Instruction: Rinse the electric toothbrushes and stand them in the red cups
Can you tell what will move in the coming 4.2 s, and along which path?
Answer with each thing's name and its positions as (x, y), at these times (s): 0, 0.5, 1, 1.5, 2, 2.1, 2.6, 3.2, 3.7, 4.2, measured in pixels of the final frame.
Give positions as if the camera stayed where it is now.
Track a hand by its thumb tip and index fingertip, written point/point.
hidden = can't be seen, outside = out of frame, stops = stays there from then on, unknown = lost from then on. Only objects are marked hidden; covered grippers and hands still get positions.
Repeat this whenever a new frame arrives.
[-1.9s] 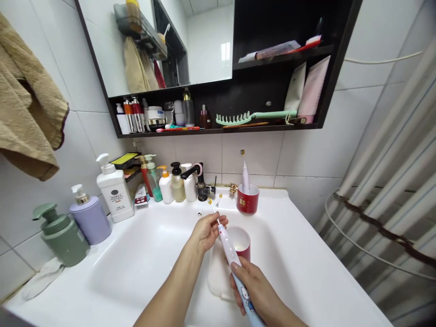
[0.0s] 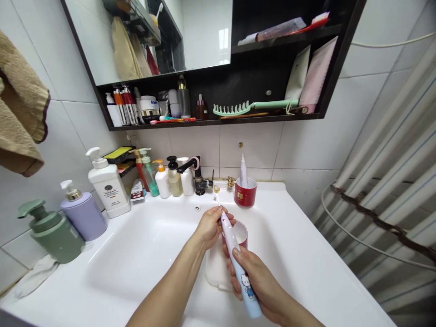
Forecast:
pink and blue electric toothbrush with cartoon print: (238, 262) (239, 242) (237, 230) (279, 203) (282, 180) stops
plain pink and blue electric toothbrush: (244, 174) (244, 174) (244, 174) (244, 174) (244, 174) (244, 174) (239, 205) (254, 212) (240, 266) (239, 269)
red cup with gold handle: (238, 238) (238, 238) (238, 249) (281, 232) (282, 203) stops
red cup with gold handle: (245, 193) (245, 193) (245, 193) (245, 193) (245, 193) (243, 192) (241, 228) (236, 247) (236, 235) (236, 235)
white toothbrush head with yellow bristles: (218, 196) (234, 180) (233, 188) (280, 162) (282, 152) stops
white toothbrush head with yellow bristles: (242, 150) (242, 150) (242, 150) (242, 150) (242, 150) (242, 150) (238, 173) (266, 157) (214, 204) (212, 205)
left hand: (226, 207)/(227, 213) (223, 205)/(225, 207) (233, 252)/(240, 252) (280, 233)/(287, 237) (278, 199)/(281, 193) (267, 194)/(267, 185) (240, 232)/(245, 227) (232, 236)/(233, 228) (222, 212)/(225, 218) (219, 212)/(221, 217)
right hand: (233, 247)/(229, 256) (237, 226)/(230, 230) (233, 219)/(233, 225) (275, 199)/(274, 209) (278, 179)/(277, 187) (279, 179)/(277, 185) (242, 206)/(243, 201) (249, 209)/(247, 211) (229, 244)/(230, 256) (225, 248)/(227, 258)

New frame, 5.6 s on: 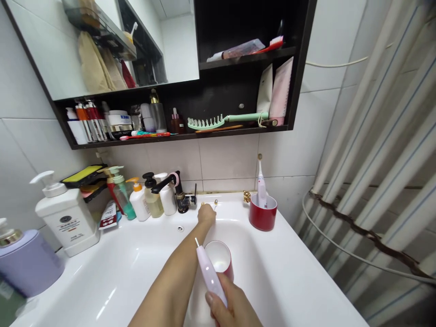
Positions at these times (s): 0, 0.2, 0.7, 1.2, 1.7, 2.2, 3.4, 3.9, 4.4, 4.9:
plain pink and blue electric toothbrush: (213, 283) (214, 282) (217, 286) (208, 310) (211, 303) (218, 298) (217, 247) (223, 209) (232, 188) (229, 189)
red cup with gold handle: (219, 260) (219, 260) (219, 260) (219, 260) (219, 260) (219, 260) (219, 281) (226, 236) (232, 208) (229, 209)
white toothbrush head with yellow bristles: hidden hidden (196, 210) (189, 225) (190, 224) (194, 226) (213, 202) (220, 174) (231, 162) (229, 163)
left hand: (215, 214)/(214, 214) (213, 211)/(210, 210) (197, 219)/(198, 223) (194, 233)/(194, 238) (196, 233)/(197, 239) (202, 236)/(205, 243) (216, 285)/(221, 271) (221, 238)/(225, 242) (232, 208)/(236, 208) (228, 204)/(201, 169)
right hand: (206, 294)/(203, 288) (207, 291)/(204, 287) (210, 284)/(209, 289) (199, 297)/(202, 312) (203, 294)/(203, 299) (206, 290)/(207, 291) (211, 238)/(213, 247) (224, 211)/(224, 209) (238, 203)/(242, 195) (247, 202)/(260, 167)

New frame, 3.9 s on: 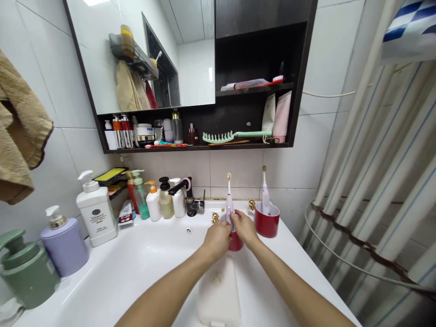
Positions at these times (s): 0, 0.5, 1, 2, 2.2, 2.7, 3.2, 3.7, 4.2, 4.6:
pink and blue electric toothbrush with cartoon print: (265, 201) (265, 201) (265, 201) (266, 202) (268, 217) (221, 251) (199, 241) (220, 281) (219, 273) (219, 280)
plain pink and blue electric toothbrush: (230, 213) (238, 195) stops
red cup with gold handle: (266, 221) (266, 221) (266, 221) (266, 222) (268, 243) (227, 279) (220, 268) (225, 258) stops
red cup with gold handle: (233, 237) (238, 213) stops
white toothbrush head with yellow bristles: (264, 174) (264, 174) (265, 174) (265, 174) (266, 183) (217, 213) (179, 193) (198, 216) (197, 218) (196, 220)
white toothbrush head with yellow bristles: (229, 182) (238, 171) stops
left hand: (229, 237)/(233, 240) (239, 212)/(242, 213) (239, 203)/(217, 176) (228, 228)/(233, 249) (233, 237)/(233, 245) (223, 242)/(224, 237) (197, 221)/(195, 216) (207, 226)/(209, 228) (206, 229)/(206, 229) (205, 230)/(204, 230)
right hand: (232, 214)/(232, 213) (244, 208)/(247, 202) (254, 202)/(265, 176) (262, 219)/(264, 220) (263, 241)/(265, 242) (225, 280)/(227, 288) (220, 270)/(220, 262) (217, 276)/(214, 287) (216, 278)/(215, 281) (215, 276)/(214, 285)

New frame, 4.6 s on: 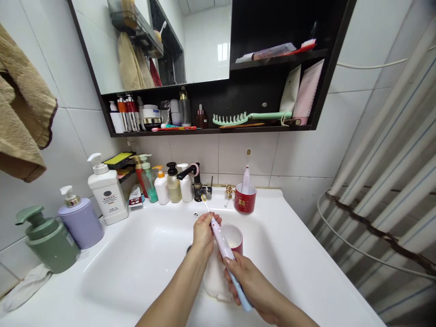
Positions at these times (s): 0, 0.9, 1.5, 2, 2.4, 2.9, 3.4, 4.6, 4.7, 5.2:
pink and blue electric toothbrush with cartoon print: (229, 261) (228, 261) (228, 263) (229, 252) (232, 249) (237, 242) (238, 243) (226, 264) (226, 264) (230, 262)
white toothbrush head with yellow bristles: (206, 203) (203, 205) (202, 204) (218, 199) stops
white toothbrush head with yellow bristles: (248, 157) (248, 157) (248, 157) (248, 157) (249, 157) (260, 158) stops
white toothbrush head with yellow bristles: (227, 204) (227, 204) (227, 204) (227, 204) hidden hidden hidden (205, 202) (204, 203) (210, 202)
left hand: (214, 214)/(213, 214) (211, 214)/(210, 214) (207, 211)/(207, 213) (219, 203)/(218, 203) (245, 197)/(242, 191) (239, 198)/(241, 190) unknown
right hand: (225, 256)/(224, 265) (225, 261)/(224, 268) (227, 265)/(227, 272) (227, 259)/(223, 257) (229, 255)/(225, 250) (233, 247)/(228, 249) (234, 248)/(229, 247) (222, 265)/(224, 275) (223, 264)/(225, 274) (227, 258)/(226, 266)

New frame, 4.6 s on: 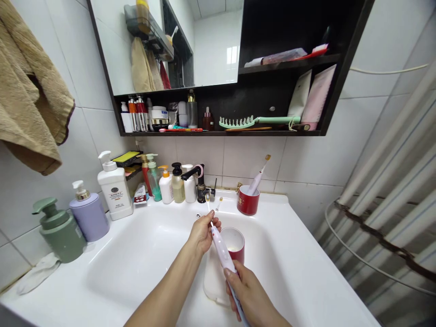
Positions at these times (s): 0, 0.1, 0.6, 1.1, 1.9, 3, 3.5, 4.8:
pink and blue electric toothbrush with cartoon print: (227, 267) (227, 267) (231, 265) (234, 270) (240, 221) (285, 208) (284, 193) (281, 194)
plain pink and blue electric toothbrush: (255, 184) (255, 184) (255, 184) (255, 184) (255, 184) (255, 184) (255, 184) (240, 211)
red cup with gold handle: (234, 245) (234, 245) (234, 245) (234, 245) (231, 253) (286, 237) (283, 218) (280, 214)
red cup with gold handle: (248, 201) (248, 201) (248, 201) (248, 201) (248, 201) (248, 201) (248, 201) (231, 255)
white toothbrush head with yellow bristles: (208, 203) (207, 205) (214, 204) (214, 205) (251, 171) (286, 169) (286, 166) (282, 165)
left hand: (214, 211)/(213, 217) (216, 213)/(215, 218) (220, 215)/(222, 221) (222, 215)/(223, 222) (227, 225)/(227, 220) (284, 233)/(292, 239) (280, 211)/(282, 206) (227, 260)/(228, 253)
right hand: (223, 268)/(224, 278) (224, 267)/(225, 277) (228, 261)/(226, 269) (229, 257)/(225, 266) (237, 217)/(235, 219) (280, 203)/(279, 212) (281, 192)/(279, 198) (240, 206)/(238, 206)

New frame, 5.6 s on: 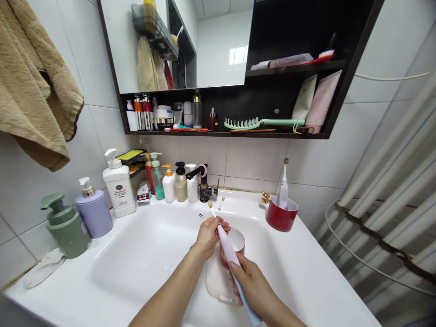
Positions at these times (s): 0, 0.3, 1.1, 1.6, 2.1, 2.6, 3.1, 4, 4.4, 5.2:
plain pink and blue electric toothbrush: (235, 270) (234, 269) (226, 271) (232, 254) (234, 255) (245, 256) (242, 261) (229, 266) (229, 265) (235, 265)
white toothbrush head with yellow bristles: (221, 203) (221, 203) (221, 203) (218, 212) (214, 225) (205, 249) (207, 232) (208, 207) (209, 207) (220, 208)
white toothbrush head with yellow bristles: (213, 210) (210, 209) (200, 208) (231, 200) stops
left hand: (220, 217)/(221, 220) (217, 215)/(219, 220) (207, 213)/(210, 216) (230, 207)/(228, 204) unknown
right hand: (230, 260)/(227, 265) (229, 258)/(225, 263) (225, 266)/(221, 269) (231, 254)/(226, 250) (233, 255)/(227, 250) (242, 248)/(234, 245) (238, 252)/(231, 249) (227, 263)/(223, 263) (226, 263)/(221, 264) (230, 259)/(229, 266)

